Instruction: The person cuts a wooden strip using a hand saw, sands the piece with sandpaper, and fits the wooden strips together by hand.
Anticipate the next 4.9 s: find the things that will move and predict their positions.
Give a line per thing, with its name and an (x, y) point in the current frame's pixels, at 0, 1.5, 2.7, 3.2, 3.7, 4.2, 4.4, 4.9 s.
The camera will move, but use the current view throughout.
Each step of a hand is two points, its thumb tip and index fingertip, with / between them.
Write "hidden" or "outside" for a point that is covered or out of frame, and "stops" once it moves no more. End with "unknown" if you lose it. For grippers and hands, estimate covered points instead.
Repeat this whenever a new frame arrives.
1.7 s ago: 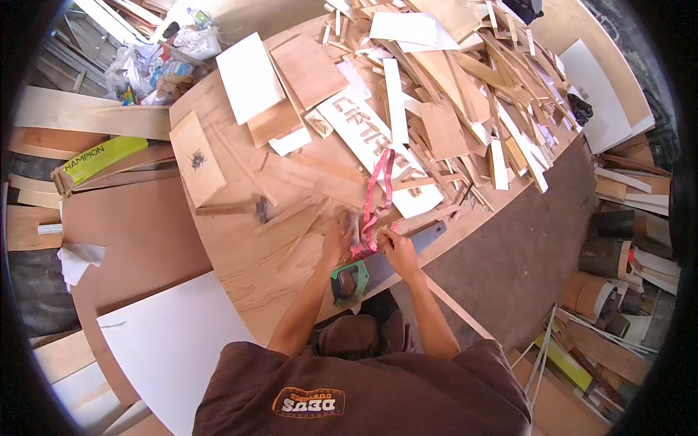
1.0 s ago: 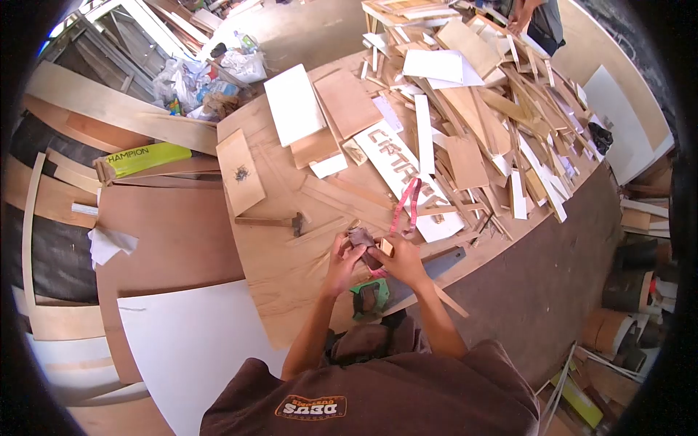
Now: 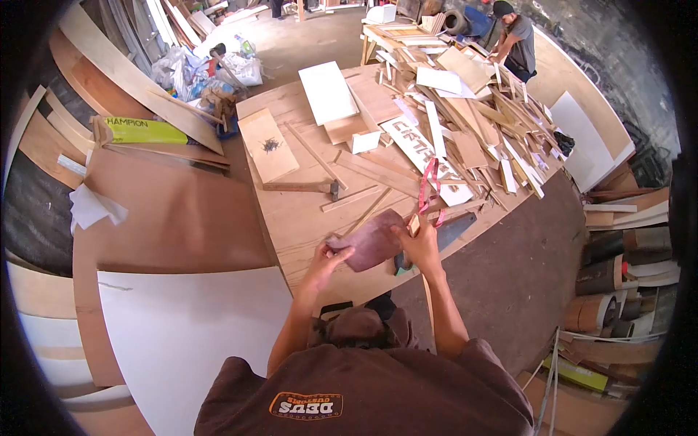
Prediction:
long wooden strip: (424, 278) (450, 253) (467, 253) (458, 288) (453, 294) (458, 284) (451, 295) (452, 297)
left hand: (352, 249)/(345, 237) (361, 259)/(369, 249) (372, 258)/(363, 240) (363, 261)/(360, 243) stops
right hand: (394, 227)/(408, 228) (399, 234)/(397, 219) (381, 240)/(385, 237) (370, 256)/(369, 253) (371, 255)/(371, 250) (371, 258)/(371, 253) (367, 253)/(368, 251) (369, 262)/(369, 259)

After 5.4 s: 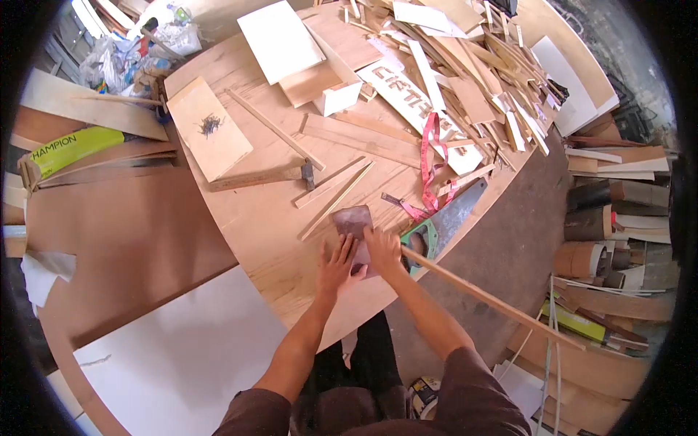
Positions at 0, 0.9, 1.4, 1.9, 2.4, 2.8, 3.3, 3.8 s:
reddish-brown sandpaper: (353, 230) (353, 228) (356, 230) (356, 228) (354, 228) (352, 227) (353, 225) (343, 221)
long wooden strip: (480, 294) (474, 306) (467, 317) (480, 303) (484, 287) (481, 293) (467, 299) (467, 306)
right hand: (371, 239)/(372, 234) (368, 246)/(369, 241) (368, 261)/(369, 256) (367, 256)/(367, 247) (365, 248)/(365, 242) (365, 239)/(365, 232) (366, 246)/(367, 239) (361, 239)/(363, 234)

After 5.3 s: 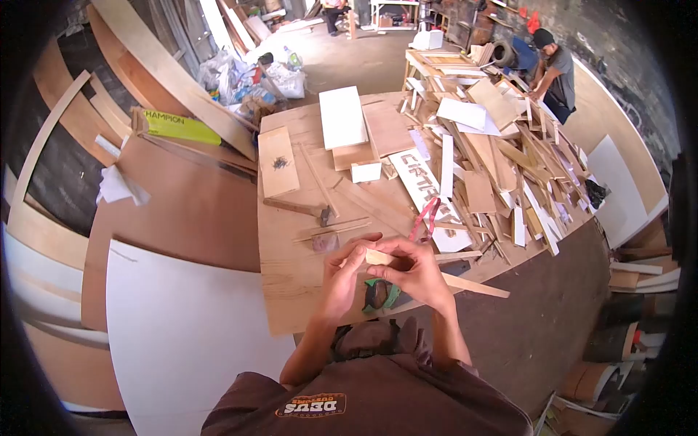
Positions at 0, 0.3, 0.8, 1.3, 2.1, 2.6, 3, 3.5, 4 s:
reddish-brown sandpaper: (325, 242) (325, 242) (325, 242) (325, 242) (325, 242) (325, 242) (325, 242) (325, 242) (350, 238)
long wooden strip: (449, 280) (460, 268) (470, 267) (445, 256) (329, 261) (278, 294) (240, 307) (246, 299) (276, 254)
left hand: (361, 251)/(377, 248) (352, 246)/(369, 245) (374, 259)/(378, 245) (354, 251)/(333, 232) (381, 276)/(385, 261) (332, 287)/(335, 270) (283, 296)/(282, 281) (279, 277)/(276, 268) (315, 235)/(313, 229)
right hand: (375, 270)/(374, 250) (378, 266)/(375, 251) (390, 271)/(387, 253) (422, 265)/(424, 251) (415, 278)/(417, 262) (355, 272)/(350, 261) (320, 286)/(322, 276) (316, 255)/(325, 241) (350, 243)/(355, 235)

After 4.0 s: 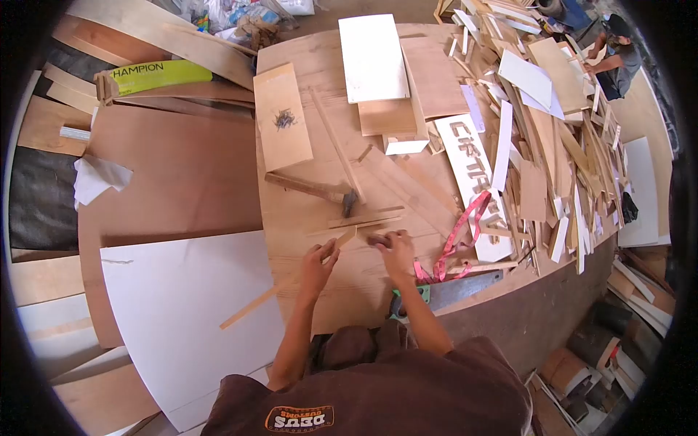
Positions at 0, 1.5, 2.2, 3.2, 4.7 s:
reddish-brown sandpaper: (380, 239) (421, 242) stops
long wooden strip: (289, 280) (334, 269) (314, 315) (431, 287) (399, 277)
short mitered wooden strip: (482, 266) (482, 266) (482, 266) (502, 271) (470, 237)
short mitered wooden strip: (483, 269) (483, 269) (483, 269) (504, 273) (475, 243)
left hand: (339, 252)/(335, 240) (382, 263)/(383, 250) (369, 310)/(371, 298) (465, 269)/(465, 256) (435, 275)/(442, 260)
right hand: (379, 247)/(387, 236) (412, 277)/(418, 263) (417, 314)/(426, 302) (495, 270)/(494, 267) (480, 275)/(486, 270)

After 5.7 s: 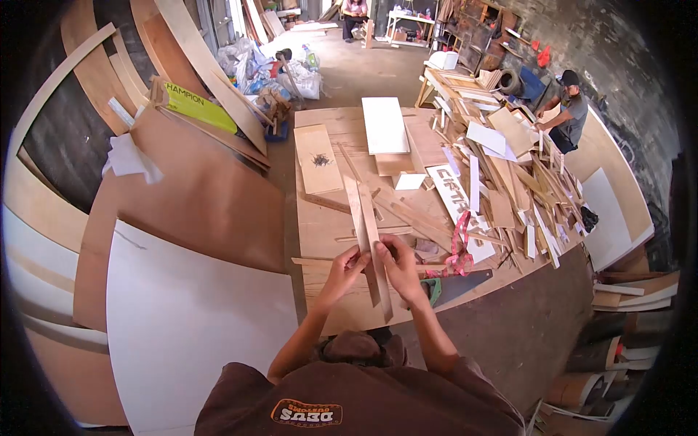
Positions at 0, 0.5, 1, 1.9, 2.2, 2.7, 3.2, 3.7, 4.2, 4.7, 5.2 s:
short mitered wooden strip: (360, 238) (358, 252) (357, 257) (366, 310) (353, 291) (351, 284) (354, 284) (342, 282) (361, 284) (393, 247) (393, 250)
short mitered wooden strip: (375, 249) (365, 250) (365, 253) (374, 310) (364, 288) (357, 283) (359, 283) (348, 279) (366, 282) (398, 247) (399, 251)
left hand: (368, 256)/(371, 251) (356, 260)/(362, 254) (356, 271)/(364, 256) (363, 284)/(371, 269) (355, 287)/(349, 259) (358, 278)/(360, 262) (354, 256)/(355, 240) (318, 233)/(317, 221) (351, 225)/(340, 201) (377, 301)/(375, 283) (378, 297)/(378, 278)
right hand: (380, 245)/(377, 239) (369, 250)/(371, 240) (363, 260)/(369, 245) (371, 303)/(370, 281) (367, 292)/(371, 271) (353, 294)/(357, 271) (353, 290)/(355, 272) (359, 298)/(358, 289) (362, 303)/(362, 297) (394, 251)/(388, 254) (390, 256)/(387, 256)

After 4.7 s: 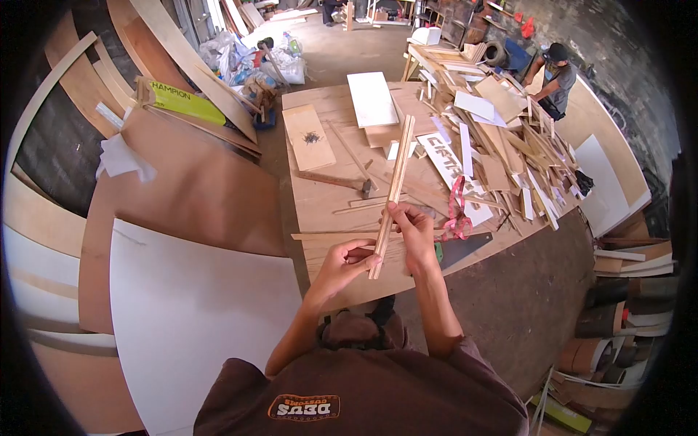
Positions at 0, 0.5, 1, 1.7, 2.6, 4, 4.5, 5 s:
long wooden strip: (366, 234) (366, 234) (366, 234) (366, 234) (388, 246) (385, 192) (392, 193) (414, 195)
short mitered wooden strip: (389, 197) (390, 202) (379, 221) (418, 222) (423, 221) (352, 105) (384, 115) (410, 118)
short mitered wooden strip: (395, 198) (395, 204) (436, 232) (452, 204) (449, 212) (408, 116) (481, 125) (512, 143)
left hand: (379, 258)/(376, 242) (380, 255)/(378, 237) (371, 254)/(373, 246) (416, 238)/(415, 237) (421, 229)/(416, 228) (384, 134)/(374, 121) (400, 142)/(389, 120) (434, 143)/(421, 122)
right hand: (391, 205)/(386, 210) (388, 212)/(385, 213) (434, 238)/(433, 232) (452, 212)/(455, 206) (446, 216)/(447, 217) (403, 129)/(404, 121) (442, 128)/(425, 106) (466, 143)/(456, 124)

